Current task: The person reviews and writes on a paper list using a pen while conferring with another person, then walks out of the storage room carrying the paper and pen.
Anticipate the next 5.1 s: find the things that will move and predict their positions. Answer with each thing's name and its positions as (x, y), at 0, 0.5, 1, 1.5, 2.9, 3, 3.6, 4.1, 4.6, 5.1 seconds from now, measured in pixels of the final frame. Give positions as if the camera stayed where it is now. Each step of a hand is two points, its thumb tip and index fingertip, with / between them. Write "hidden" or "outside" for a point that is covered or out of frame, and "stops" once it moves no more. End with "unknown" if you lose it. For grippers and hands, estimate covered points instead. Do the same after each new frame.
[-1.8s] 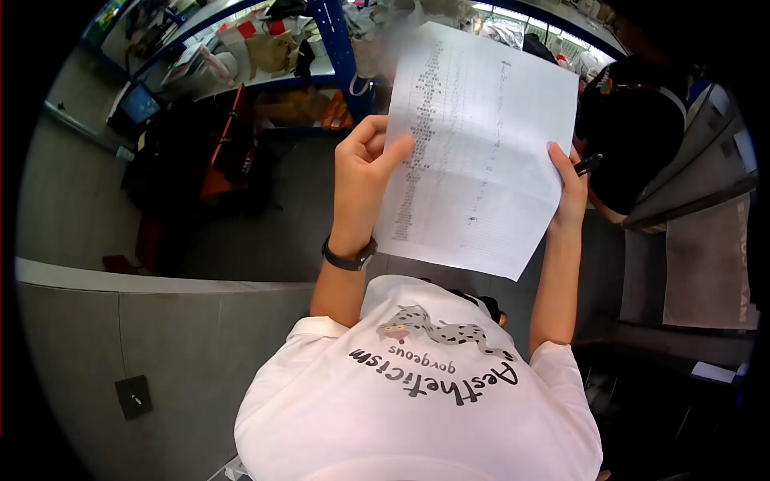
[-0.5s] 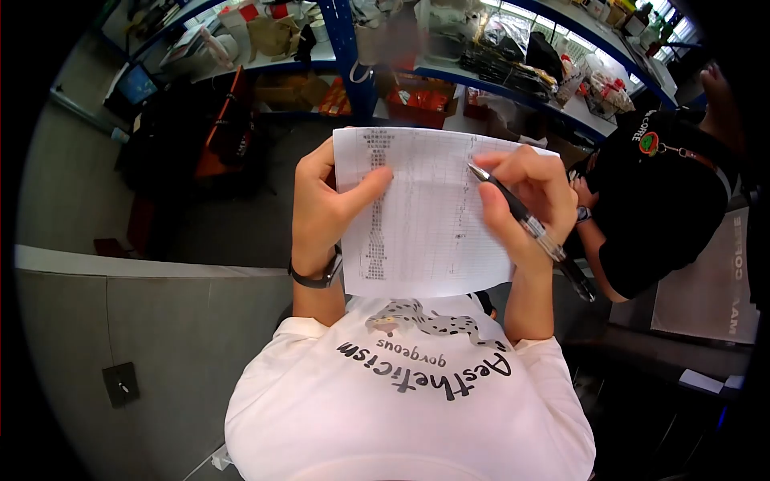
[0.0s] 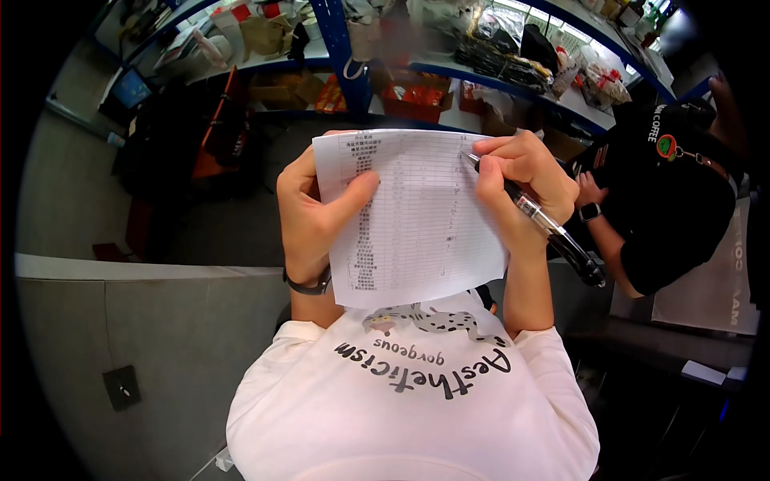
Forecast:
printed paper list: (413, 216) (420, 221) (429, 213) (421, 220) (579, 158) (598, 161) (661, 146) (660, 128) (676, 134) (669, 138)
black and clear pen: (538, 216) (540, 223) (563, 218) (564, 255) (635, 236) (647, 224) (683, 179) (683, 162) (695, 178) (698, 171)
left hand: (373, 179)/(366, 150) (381, 185)/(375, 152) (376, 178)/(371, 154) (357, 179)/(362, 159) (530, 161)/(529, 155) (559, 163)/(558, 154) (659, 156)/(653, 149) (660, 127)/(650, 119) (673, 115)/(668, 113) (645, 104)/(636, 86)
right hand: (479, 160)/(498, 172) (482, 167)/(499, 182) (522, 163)/(533, 160) (569, 194)/(543, 162) (620, 204)/(631, 205) (636, 198)/(638, 188) (673, 164)/(666, 148) (672, 144)/(663, 132) (685, 165)/(680, 164) (686, 148)/(683, 149)

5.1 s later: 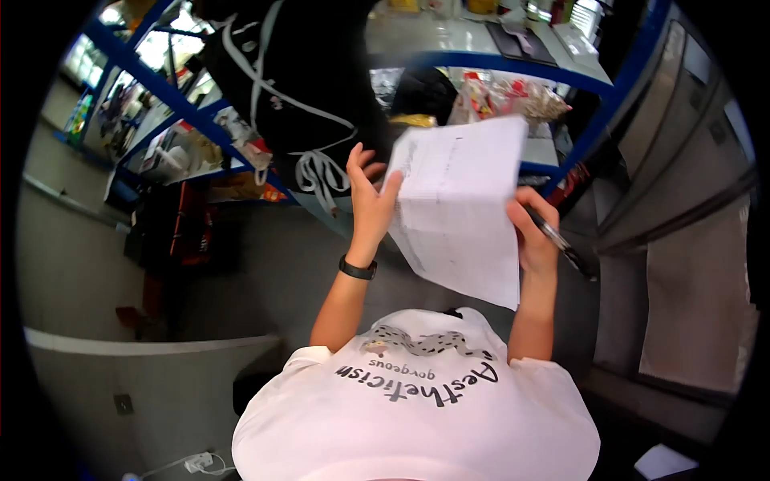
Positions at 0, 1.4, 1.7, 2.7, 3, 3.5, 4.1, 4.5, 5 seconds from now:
printed paper list: (460, 204) (481, 270) (473, 257) (491, 237) (470, 235) (460, 300) (436, 284) (437, 284) (445, 281)
black and clear pen: (557, 239) (514, 281) (466, 267) (623, 294) (620, 296) (541, 299) (515, 309) (516, 306) (524, 304)
left hand: (394, 169)/(373, 149) (460, 238)/(459, 240) (438, 212)/(440, 210) (317, 166)/(332, 170) (361, 173)/(368, 179) (445, 189)/(456, 196) (434, 233)/(444, 238) (425, 231)/(438, 235) (433, 228)/(449, 233)
right hand: (507, 205)/(508, 208) (478, 247)/(480, 233) (486, 247)/(491, 236) (595, 254)/(597, 247) (590, 252)/(595, 252) (521, 250)/(536, 254) (500, 269)/(519, 265) (497, 266)/(520, 260) (507, 263)/(529, 258)

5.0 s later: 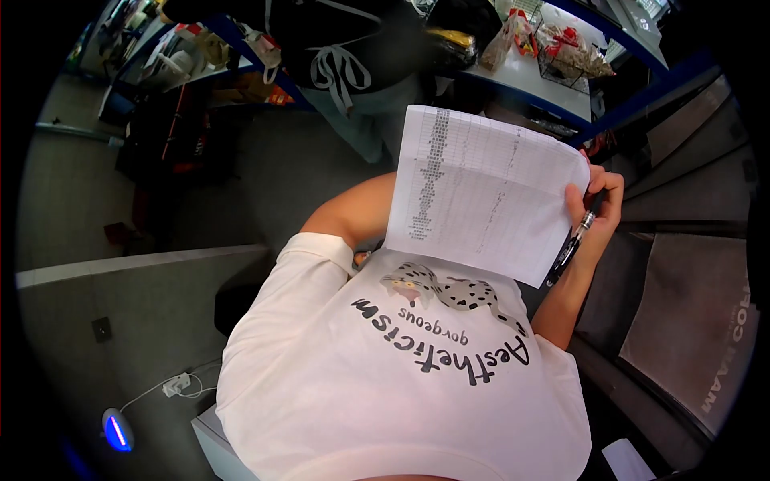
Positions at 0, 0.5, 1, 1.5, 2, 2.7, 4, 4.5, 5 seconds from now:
printed paper list: (484, 192) (484, 194) (487, 196) (497, 217) (502, 262) (404, 346) (509, 371) (476, 394) (455, 414)
black and clear pen: (576, 237) (577, 240) (578, 243) (569, 252) (556, 351) (456, 433) (405, 379) outside outside
left hand: (474, 134)/(490, 142) (476, 134)/(495, 143) (479, 136)/(499, 148) (507, 168)/(527, 183) (448, 173)/(472, 181) (355, 287)/(391, 262) (442, 275)/(509, 248) (435, 338)/(486, 293) (422, 376)/(473, 322)
right hand: (566, 186)/(590, 187) (567, 189)/(592, 191) (569, 194)/(594, 194) (561, 221)/(584, 227) (572, 297)/(591, 316) (492, 412)/(503, 442) (438, 367)/(445, 371) (455, 458)/(510, 460) (522, 453)/(516, 471)

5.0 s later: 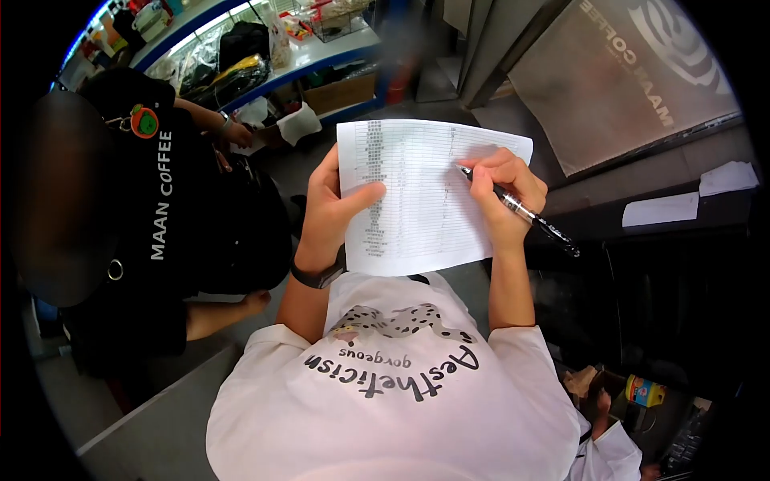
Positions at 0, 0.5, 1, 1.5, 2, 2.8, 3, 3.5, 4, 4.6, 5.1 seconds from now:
printed paper list: (423, 195) (409, 189) (399, 189) (402, 190) (424, 197) (419, 192) (400, 206) (346, 227) (163, 240) (123, 224) (119, 210)
black and clear pen: (519, 209) (507, 208) (500, 205) (503, 207) (531, 256) (531, 204) (511, 191) (442, 181) (220, 197) (158, 185) (158, 176)
left hand: (385, 189)/(377, 147) (371, 183)/(362, 139) (361, 183)/(353, 136) (365, 186)/(356, 138) (372, 188)/(371, 148) (353, 195)/(348, 161) (337, 221)/(325, 188) (297, 257)/(280, 232) (147, 267)/(138, 247) (110, 246)/(106, 233) (104, 231)/(101, 216)
right hand: (473, 169)/(484, 178) (460, 166)/(472, 175) (449, 164)/(461, 171) (453, 165)/(465, 174) (519, 177)/(515, 161) (493, 182)/(502, 164) (469, 180)/(470, 161) (395, 189)/(390, 177) (189, 206)/(189, 195) (139, 193)/(141, 185) (139, 182)/(142, 175)

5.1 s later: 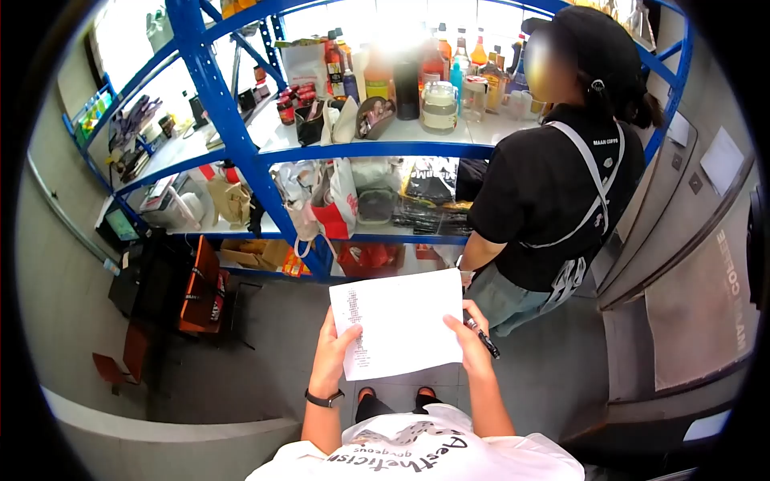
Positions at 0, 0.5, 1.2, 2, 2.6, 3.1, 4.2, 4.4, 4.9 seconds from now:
printed paper list: (398, 325) (352, 308) (339, 308) (346, 321) (340, 321) (331, 331) (325, 336) (331, 337) (337, 344)
black and clear pen: (481, 335) (433, 322) (422, 318) (431, 337) (434, 338) (438, 347) (437, 352) (439, 356) (443, 364)
left hand: (361, 329)/(353, 302) (313, 302)/(314, 283) (301, 301)/(303, 284) (306, 312)/(310, 297) (290, 323)/(298, 294) (275, 334)/(282, 305) (265, 329)/(275, 312) (269, 327)/(278, 313) (275, 329)/(285, 316)
right hand: (446, 318)/(449, 312) (401, 303)/(406, 295) (394, 305)/(408, 287) (406, 318)/(410, 309) (403, 315)/(407, 303) (407, 321)/(413, 306) (405, 325)/(411, 310) (407, 327)/(412, 314) (411, 334)/(417, 321)

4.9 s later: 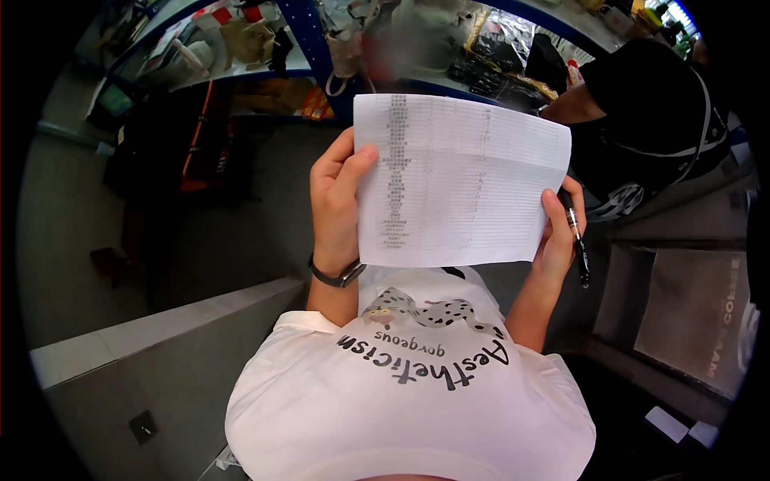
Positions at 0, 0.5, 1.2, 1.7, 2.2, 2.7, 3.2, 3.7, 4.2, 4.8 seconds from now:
printed paper list: (458, 183) (477, 186) (457, 186) (465, 208) (462, 225) (461, 215) (461, 209) (457, 206) (459, 206) (461, 212)
black and clear pen: (576, 239) (587, 245) (568, 258) (546, 308) (528, 364) (535, 346) (541, 332) (540, 326) (542, 328) (542, 337)
left hand: (371, 149)/(387, 131) (398, 164)/(408, 132) (382, 154)/(395, 120) (404, 166)/(426, 132) (401, 160)/(439, 125) (399, 159)/(433, 120) (394, 161)/(428, 115) (395, 161)/(426, 118) (403, 166)/(426, 124) (411, 172)/(429, 129)
right hand: (549, 190)/(549, 177) (564, 200)/(565, 184) (546, 209)/(549, 194) (543, 255)/(551, 244) (537, 304)/(551, 290) (543, 286)/(551, 276) (544, 273)/(552, 262) (539, 269)/(548, 256) (544, 270)/(552, 259) (544, 278)/(552, 266)

